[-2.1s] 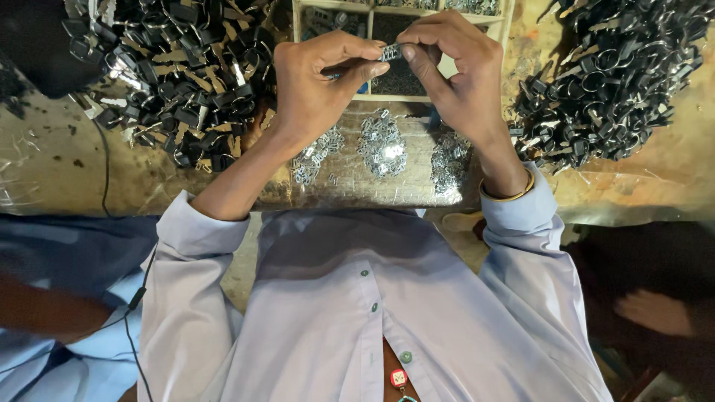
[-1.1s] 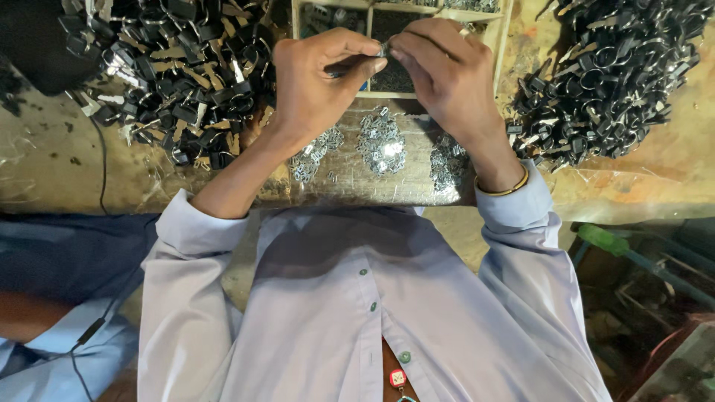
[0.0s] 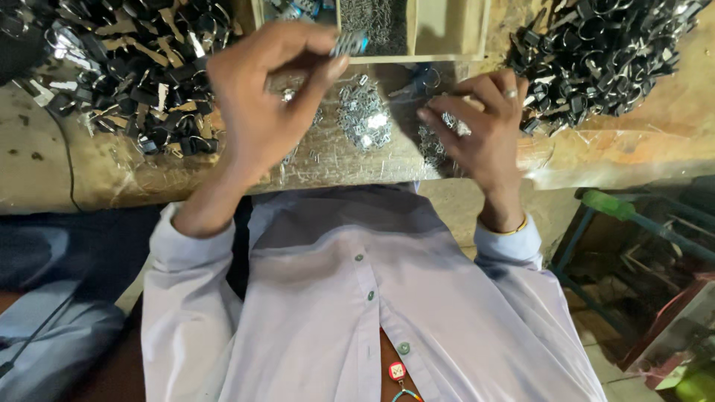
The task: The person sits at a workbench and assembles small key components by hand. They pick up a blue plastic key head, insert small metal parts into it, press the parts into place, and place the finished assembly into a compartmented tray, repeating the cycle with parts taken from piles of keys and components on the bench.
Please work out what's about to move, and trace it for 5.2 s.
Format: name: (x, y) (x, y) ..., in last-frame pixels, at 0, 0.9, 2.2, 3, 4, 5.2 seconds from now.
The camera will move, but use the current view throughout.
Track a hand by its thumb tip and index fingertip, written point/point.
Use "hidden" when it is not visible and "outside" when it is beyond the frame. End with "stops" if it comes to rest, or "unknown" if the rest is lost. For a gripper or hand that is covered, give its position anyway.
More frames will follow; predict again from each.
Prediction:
metal lock cylinder with blue end: (350, 44) (365, 166) (358, 161) (359, 160) (343, 189) (345, 188)
left hand: (334, 56)/(327, 46) (360, 177)/(354, 161) (354, 174)/(347, 162) (355, 172)/(348, 159) (339, 201)/(332, 187) (340, 198)/(333, 188)
right hand: (419, 113)/(434, 103) (395, 195)/(398, 189) (379, 186)/(392, 165) (390, 177)/(395, 171) (388, 193)/(396, 173) (373, 193)/(371, 186)

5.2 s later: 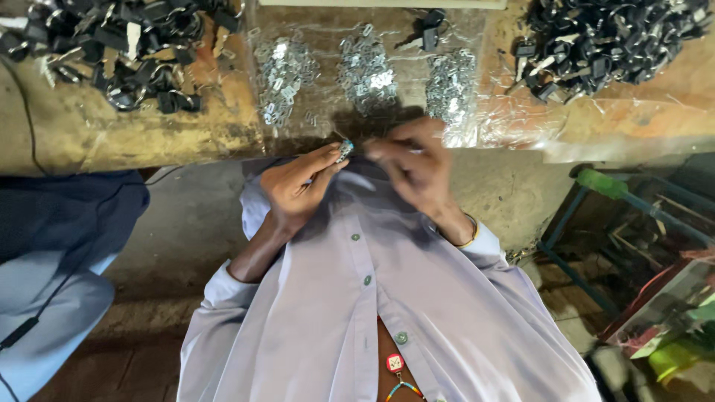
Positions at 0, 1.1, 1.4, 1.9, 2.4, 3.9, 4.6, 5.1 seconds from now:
metal lock cylinder with blue end: (344, 150) (334, 148) (334, 147) (327, 149) (300, 147) (284, 156) (314, 151) (286, 159)
left hand: (339, 160)/(331, 148) (330, 159)/(322, 146) (329, 159)/(323, 145) (318, 159)/(314, 150) (297, 160)/(288, 148) (283, 169)/(273, 157) (308, 166)/(300, 152) (287, 169)/(276, 156)
right hand: (375, 156)/(374, 147) (393, 171)/(391, 166) (361, 160)/(361, 152) (334, 162)/(334, 150) (334, 157)/(337, 153) (329, 164)/(317, 156) (321, 163)/(331, 144) (319, 170)/(308, 150)

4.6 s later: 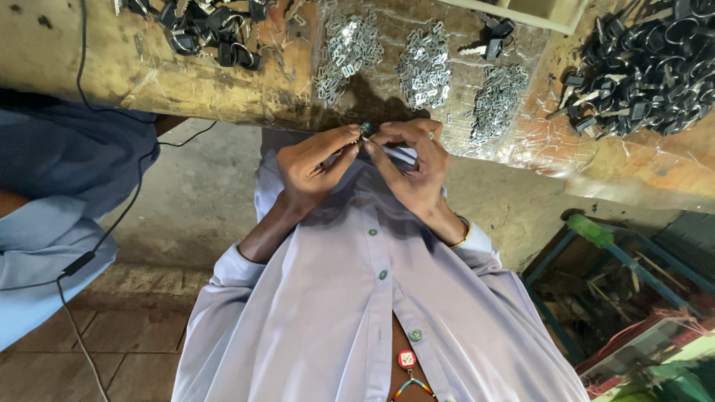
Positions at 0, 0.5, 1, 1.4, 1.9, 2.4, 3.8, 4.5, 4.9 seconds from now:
metal lock cylinder with blue end: (365, 132) (336, 134) (374, 132) (377, 131) (380, 135) (382, 140) hidden hidden hidden
pair of black-headed keys on a ring: (495, 39) (495, 39) (495, 39) (495, 39) (495, 39) (533, 104) hidden hidden hidden
left hand: (354, 146)/(352, 129) (333, 145)/(326, 129) (368, 144)/(365, 128) (365, 147)/(367, 129) (381, 162)/(388, 153) (383, 143)/(377, 125) (389, 143)/(384, 119) outside outside
right hand: (370, 145)/(385, 127) (365, 151)/(363, 129) (397, 140)/(402, 137) (382, 149)/(404, 125) (389, 179)/(397, 157) (518, 102)/(548, 87) outside (609, 79)/(625, 69) (645, 72)/(650, 58)

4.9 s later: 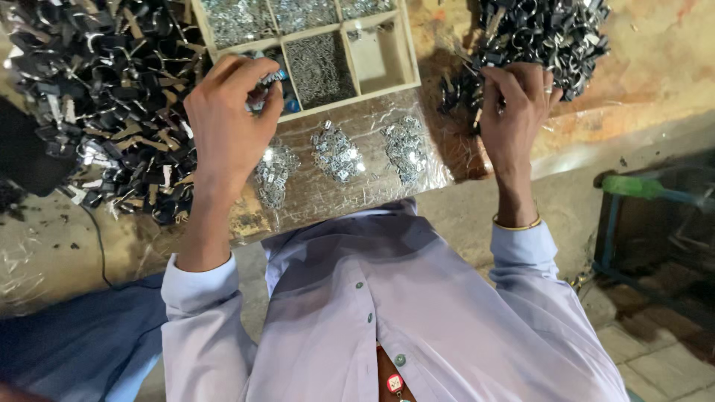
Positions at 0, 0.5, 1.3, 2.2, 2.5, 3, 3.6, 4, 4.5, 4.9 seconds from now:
metal lock cylinder with blue end: (271, 77) (283, 75) (297, 76) (293, 54) (291, 57) (292, 55) (288, 62) (289, 64) (292, 59) (293, 60)
pair of black-headed keys on a ring: hidden (495, 91) (372, 113) hidden hidden hidden hidden hidden hidden hidden
left hand: (273, 85)/(272, 68) (288, 82)/(284, 67) (295, 85)/(288, 64) (292, 69)/(286, 47) (292, 69)/(283, 45) (292, 70)/(283, 47) (293, 72)/(284, 50) stops
right hand: (488, 85)/(484, 76) (493, 76)/(495, 77) (368, 107)/(370, 98) (316, 49)/(313, 43) (307, 54)/(303, 41) (316, 47)/(310, 37) (305, 56)/(297, 45) (302, 63)/(290, 51) (312, 41)/(307, 32) (320, 35)/(322, 30)

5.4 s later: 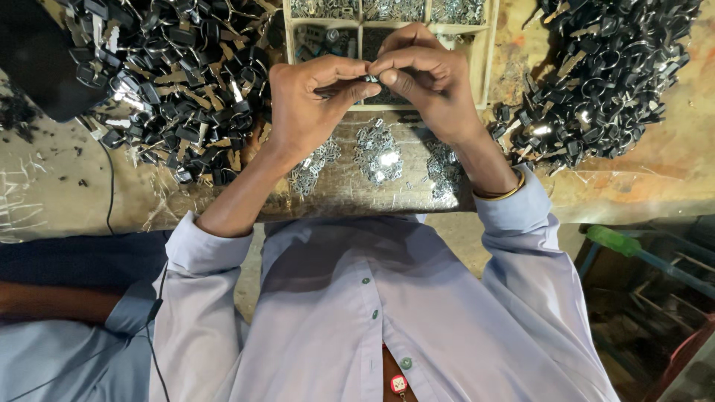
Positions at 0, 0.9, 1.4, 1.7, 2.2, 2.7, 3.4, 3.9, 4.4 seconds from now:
metal lock cylinder with blue end: (371, 78) (374, 74) (379, 68) (377, 68) (382, 70) (380, 70) (377, 73) (374, 76) (371, 200)
left hand: (373, 85)/(367, 65) (370, 82)/(367, 63) (368, 79)/(364, 67) (366, 78)/(361, 68) (370, 82)/(366, 69) (369, 80)/(366, 66) (367, 82)/(365, 70) (367, 86)/(361, 77) (362, 206)/(357, 197)
right hand: (381, 79)/(375, 72) (385, 71)/(380, 65) (395, 63)/(389, 49) (404, 57)/(412, 53) (387, 64)/(391, 57) (391, 62)/(387, 55) (385, 70)/(385, 60) (430, 126)/(436, 123) (402, 216)/(417, 190)

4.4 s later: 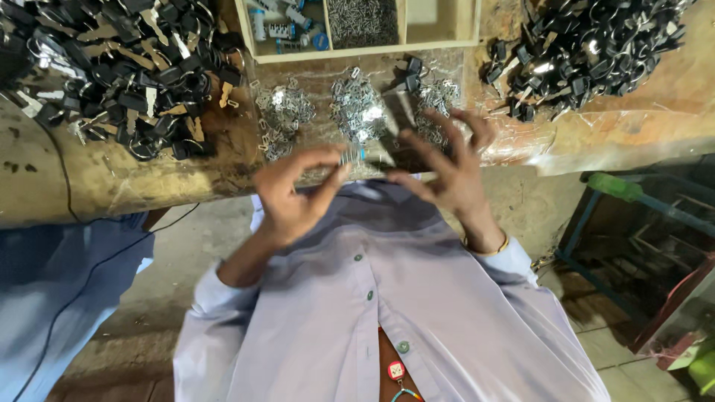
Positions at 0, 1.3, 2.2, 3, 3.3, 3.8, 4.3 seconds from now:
metal lock cylinder with blue end: (353, 155) (340, 179) (347, 177) (345, 180) (345, 178) (348, 178) (339, 179)
left hand: (344, 163)/(336, 152) (332, 189)/(330, 178) (338, 191)/(336, 178) (336, 191)/(336, 180) (337, 190)/(335, 178) (336, 192)/(337, 185) (327, 191)/(327, 180)
right hand: (393, 172)/(407, 140) (369, 179)/(372, 159) (356, 184)/(361, 181) (392, 182)/(399, 170) (369, 195)/(372, 192) (357, 191)/(357, 185) (360, 192)/(370, 157)

